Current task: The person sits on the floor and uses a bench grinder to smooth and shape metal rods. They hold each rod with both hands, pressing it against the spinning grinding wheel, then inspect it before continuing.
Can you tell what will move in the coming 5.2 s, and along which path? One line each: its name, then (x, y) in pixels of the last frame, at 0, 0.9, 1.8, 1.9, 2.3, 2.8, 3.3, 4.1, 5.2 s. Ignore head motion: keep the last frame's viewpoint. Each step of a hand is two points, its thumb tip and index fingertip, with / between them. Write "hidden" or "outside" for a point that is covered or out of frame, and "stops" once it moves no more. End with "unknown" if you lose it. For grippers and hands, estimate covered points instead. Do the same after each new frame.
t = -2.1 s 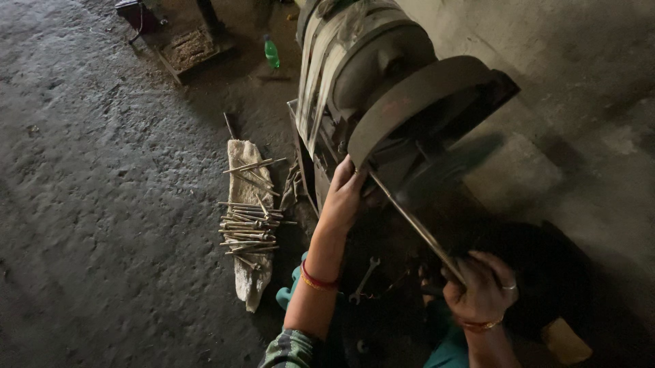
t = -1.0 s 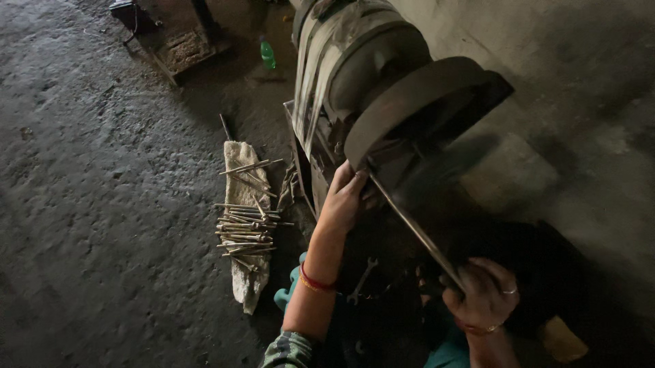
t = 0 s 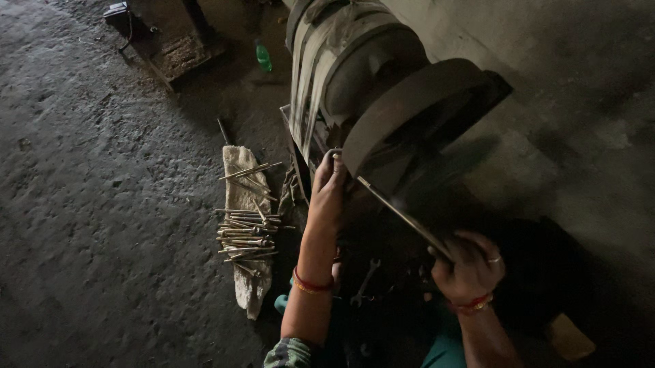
long metal rod: (398, 213) (389, 201) (396, 206) (392, 203) (378, 196) (388, 202) (406, 217) (394, 207) (409, 219)
left hand: (339, 156)/(350, 157) (334, 153)/(341, 155) (346, 166)/(345, 151) (342, 163)/(348, 156) (327, 159)/(334, 155) (338, 159)/(345, 161) (356, 171)/(354, 151) (341, 163)/(349, 158) (367, 166)/(372, 148)
right hand: (436, 250)/(446, 236) (432, 238)/(440, 225) (453, 240)/(451, 242) (446, 237)/(447, 239) (433, 222)/(434, 233) (440, 239)/(439, 239) (458, 256)/(460, 259) (438, 246)/(451, 238) (451, 269)/(454, 281)

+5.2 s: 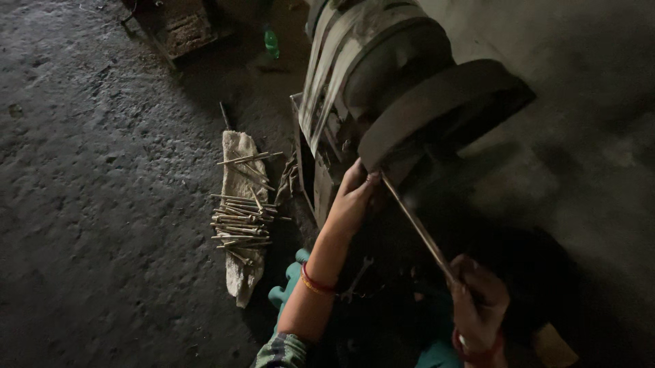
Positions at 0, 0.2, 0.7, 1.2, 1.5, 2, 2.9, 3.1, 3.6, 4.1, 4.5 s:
long metal rod: (417, 225) (418, 233) (421, 226) (424, 233) (421, 232) (423, 231) (423, 227) (422, 226) (418, 226) (415, 255) (444, 299)
left hand: (377, 169)/(382, 151) (377, 174)/(383, 154) (378, 166)/(382, 151) (386, 167)/(392, 157) (382, 166)/(391, 158) (384, 167)/(391, 163) (388, 167)/(395, 160) (388, 166)/(395, 161) (384, 169)/(389, 153) (349, 221)/(354, 201) (356, 271)/(371, 238)
right hand: (457, 279)/(457, 290) (444, 296)/(450, 303) (453, 279)/(470, 276) (446, 281)/(461, 283) (446, 278)/(459, 283) (457, 274)/(457, 296) (460, 264)/(460, 301) (460, 264)/(452, 287) (458, 269)/(461, 298) (468, 287)/(472, 287) (491, 320)/(502, 311)

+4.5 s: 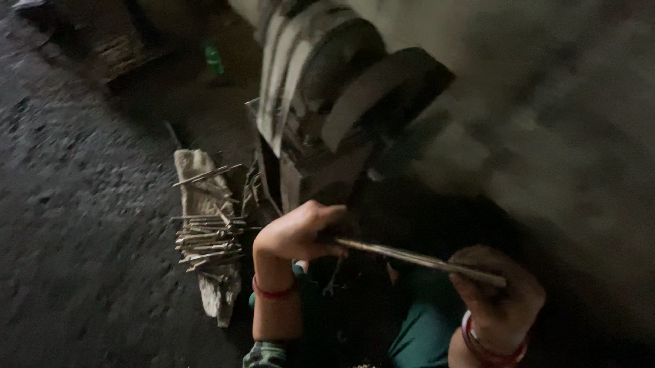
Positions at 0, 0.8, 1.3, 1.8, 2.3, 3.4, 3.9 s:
long metal rod: (418, 260) (405, 245) (407, 232) (399, 221) (402, 224) (405, 231) (401, 227)
left hand: (339, 256)/(347, 223) (406, 228)/(411, 215) (398, 208)/(402, 207) (388, 198)/(396, 193) (392, 203)/(401, 197) (400, 208)/(405, 209) (395, 206)/(398, 203)
right hand: (457, 267)/(464, 258) (420, 301)/(436, 268) (427, 262)/(438, 250) (419, 252)/(427, 240) (422, 256)/(435, 246) (424, 263)/(439, 259) (420, 257)/(433, 259)

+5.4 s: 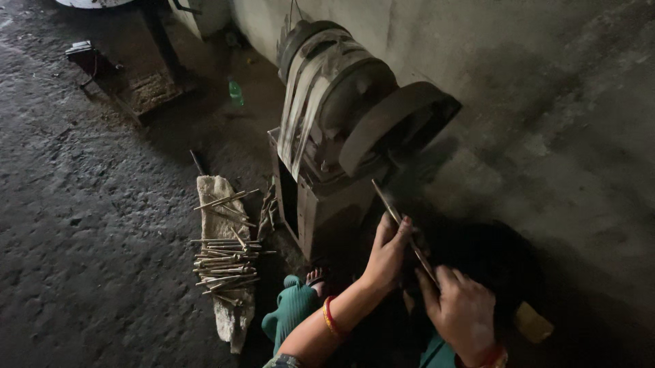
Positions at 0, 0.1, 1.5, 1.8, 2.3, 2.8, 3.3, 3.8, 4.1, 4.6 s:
long metal rod: (410, 241) (410, 242) (414, 249) (410, 245) (415, 252) (423, 245) (421, 234) (414, 233) stops
left hand: (407, 220)/(409, 218) (408, 220)/(410, 215) (413, 231)/(416, 222) (408, 225)/(411, 216) (414, 237)/(413, 219) (421, 237)/(423, 215) (420, 229)/(424, 210) (413, 227)/(415, 207) stops
right hand: (421, 275)/(438, 286) (421, 275)/(438, 288) (431, 280)/(437, 311) (425, 274)/(430, 303) (432, 288)/(436, 311) (449, 286)/(459, 271) (444, 258)/(454, 258) (430, 257)/(444, 254) (428, 258)/(442, 259) (427, 258)/(444, 272)

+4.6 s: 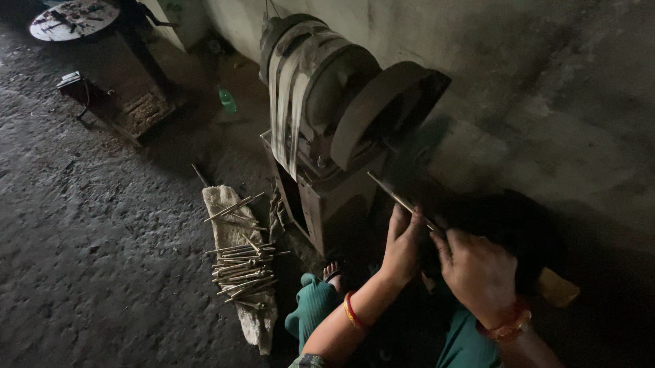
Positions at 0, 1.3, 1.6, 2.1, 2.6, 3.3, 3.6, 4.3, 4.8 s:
long metal rod: (419, 216) (423, 218) (418, 216) (423, 219) (414, 214) (420, 218) (422, 220) (427, 230) (429, 230)
left hand: (417, 209)/(417, 188) (423, 214)/(422, 194) (418, 209)/(420, 196) (426, 214)/(428, 201) (415, 208)/(417, 191) (423, 212)/(424, 196) (424, 216)/(420, 192) (430, 226)/(433, 219) (433, 225)/(436, 218)
right hand: (434, 238)/(453, 250) (443, 247)/(460, 253) (433, 244)/(453, 252) (442, 255)/(461, 258) (437, 245)/(445, 231) (440, 248)/(455, 255) (441, 247)/(457, 260) (453, 270)/(467, 267) (455, 266)/(468, 267)

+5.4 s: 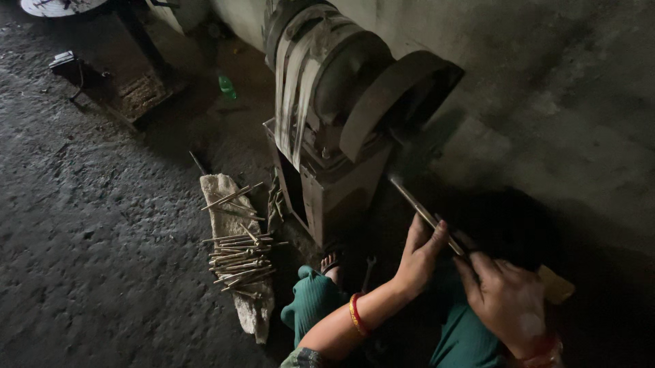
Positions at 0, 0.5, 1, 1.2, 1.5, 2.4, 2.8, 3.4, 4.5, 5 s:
left hand: (443, 224)/(444, 212) (443, 222)/(440, 199) (434, 216)/(436, 194) (432, 214)/(436, 193) (433, 215)/(437, 200) (438, 216)/(441, 200) (439, 212)/(439, 193) (439, 215)/(438, 195) (444, 214)/(444, 201) (441, 215)/(442, 204)
right hand: (460, 263)/(472, 269) (459, 263)/(471, 271) (457, 263)/(469, 249) (457, 257)/(467, 244) (455, 254)/(468, 250) (461, 256)/(473, 261) (462, 257)/(476, 245) (465, 253)/(478, 242) (466, 251)/(477, 258) (469, 251)/(475, 271)

